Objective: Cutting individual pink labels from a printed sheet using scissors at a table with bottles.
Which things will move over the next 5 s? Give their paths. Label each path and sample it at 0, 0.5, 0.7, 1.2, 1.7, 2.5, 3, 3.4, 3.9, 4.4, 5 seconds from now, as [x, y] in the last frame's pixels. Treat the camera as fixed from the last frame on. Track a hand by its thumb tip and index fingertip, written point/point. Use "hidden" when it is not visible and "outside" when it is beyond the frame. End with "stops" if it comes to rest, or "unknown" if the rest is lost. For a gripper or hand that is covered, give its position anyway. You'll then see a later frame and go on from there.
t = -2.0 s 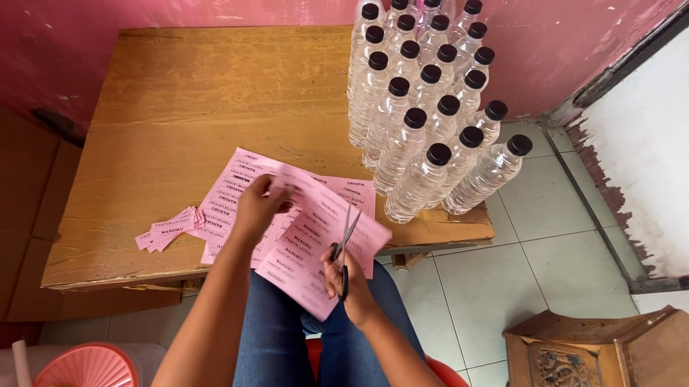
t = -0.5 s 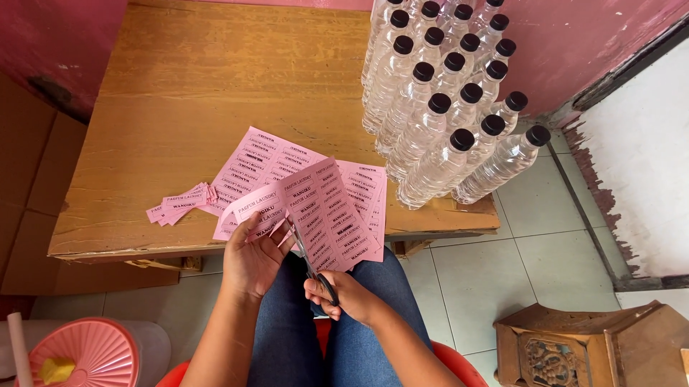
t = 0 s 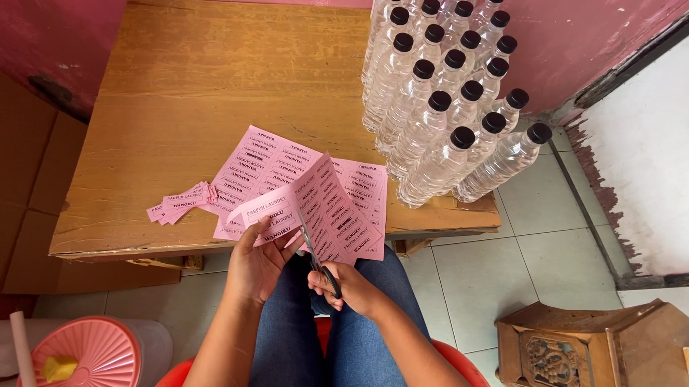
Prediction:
black-handled scissors: [314, 258] [318, 256] [317, 257] [320, 260] [321, 264] [328, 275] [340, 281] [320, 249] [317, 237] [320, 237] [325, 238]
partly cut pink label sheet: [323, 215] [325, 215] [324, 216] [329, 217] [327, 217] [335, 218] [347, 230] [333, 221] [336, 212] [341, 217] [346, 219]
left hand: [268, 221]/[274, 217] [271, 225]/[284, 220] [271, 228]/[287, 221] [267, 234]/[291, 225] [270, 238]/[284, 229] [276, 245]/[304, 237] [290, 252]/[311, 246] [284, 229]/[287, 223] [284, 210]/[282, 213] [290, 218]/[288, 225] [280, 228]/[267, 225]
right hand: [308, 275]/[315, 289] [308, 269]/[319, 284] [304, 270]/[318, 288] [311, 281]/[319, 291] [315, 287]/[321, 296] [324, 303]/[325, 315] [336, 303]/[338, 326] [313, 259]/[318, 286] [307, 243]/[313, 263] [315, 248]/[319, 264] [314, 246]/[326, 264]

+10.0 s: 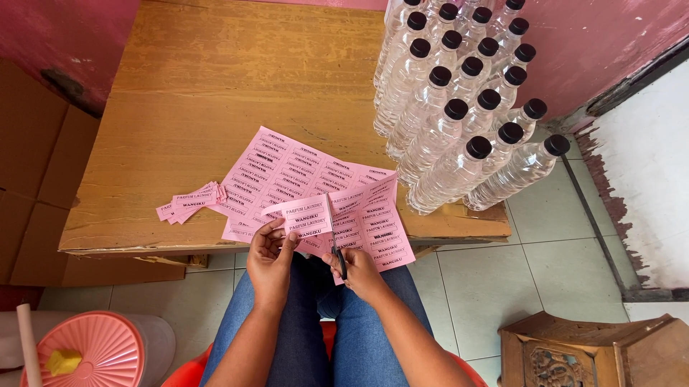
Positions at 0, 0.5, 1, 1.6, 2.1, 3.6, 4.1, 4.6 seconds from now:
left hand: [293, 233]/[281, 220] [293, 233]/[281, 220] [292, 233]/[280, 220] [292, 233]/[280, 220] [290, 233]/[278, 220] [93, 284]/[79, 290] unknown

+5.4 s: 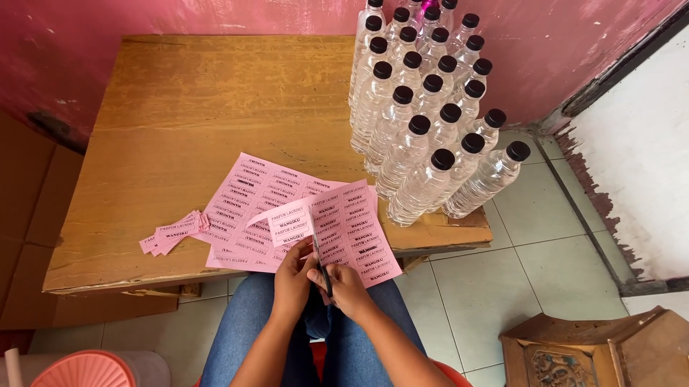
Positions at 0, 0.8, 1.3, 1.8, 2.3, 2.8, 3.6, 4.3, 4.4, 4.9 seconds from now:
black-handled scissors: [321, 266] [324, 292] [347, 243] [316, 216] [325, 217] [356, 207] [336, 268] [327, 268] stops
partly cut pink label sheet: [346, 236] [341, 272] [348, 291] [350, 296] [336, 293] [332, 284] [326, 273] [323, 277] stops
left hand: [315, 254]/[316, 239] [312, 273]/[317, 263] [317, 281]/[317, 262] [325, 286]/[326, 282] [295, 246]/[294, 248] [304, 238]/[300, 245] [302, 241]/[299, 240] [304, 251]/[299, 246] stops
right hand: [309, 272]/[327, 289] [312, 308]/[340, 320] [322, 283]/[342, 259] [322, 237]/[319, 225] [324, 238]/[327, 225] [337, 233]/[344, 225] [329, 291]/[349, 291] [322, 290]/[332, 294] stops

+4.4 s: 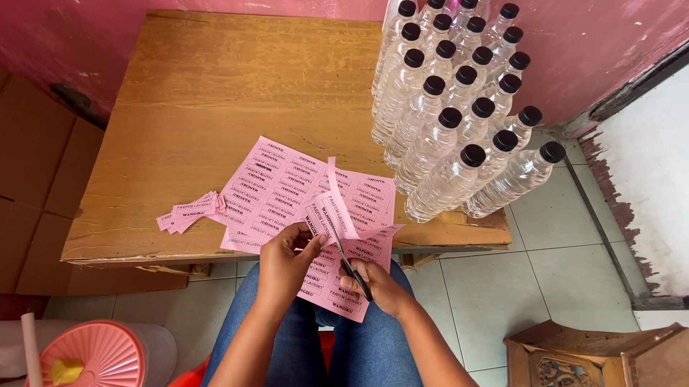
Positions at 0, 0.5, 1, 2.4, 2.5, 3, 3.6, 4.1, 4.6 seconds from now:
left hand: [323, 238]/[317, 233] [323, 239]/[318, 233] [322, 240]/[317, 235] [319, 244]/[305, 224] stops
right hand: [337, 280]/[346, 284] [336, 280]/[346, 285] [339, 281]/[351, 287] [336, 284]/[357, 286] stops

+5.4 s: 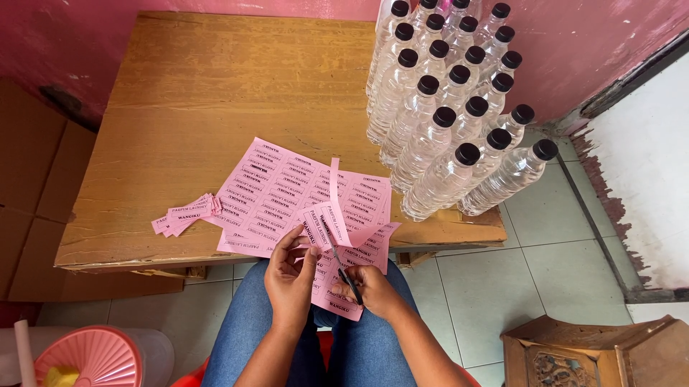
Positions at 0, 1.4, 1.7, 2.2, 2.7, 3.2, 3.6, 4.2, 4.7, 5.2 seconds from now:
left hand: [314, 248]/[301, 227] [315, 248]/[301, 229] [315, 248]/[301, 228] [314, 248]/[301, 228] [313, 250]/[300, 230] [321, 255]/[309, 234] [325, 257]/[313, 235] stops
right hand: [331, 290]/[355, 289] [330, 291]/[347, 290] [331, 290]/[350, 290] [331, 289]/[348, 292] [331, 292]/[356, 291] [334, 287]/[362, 285] [330, 281]/[331, 266] [333, 277]/[345, 284] stops

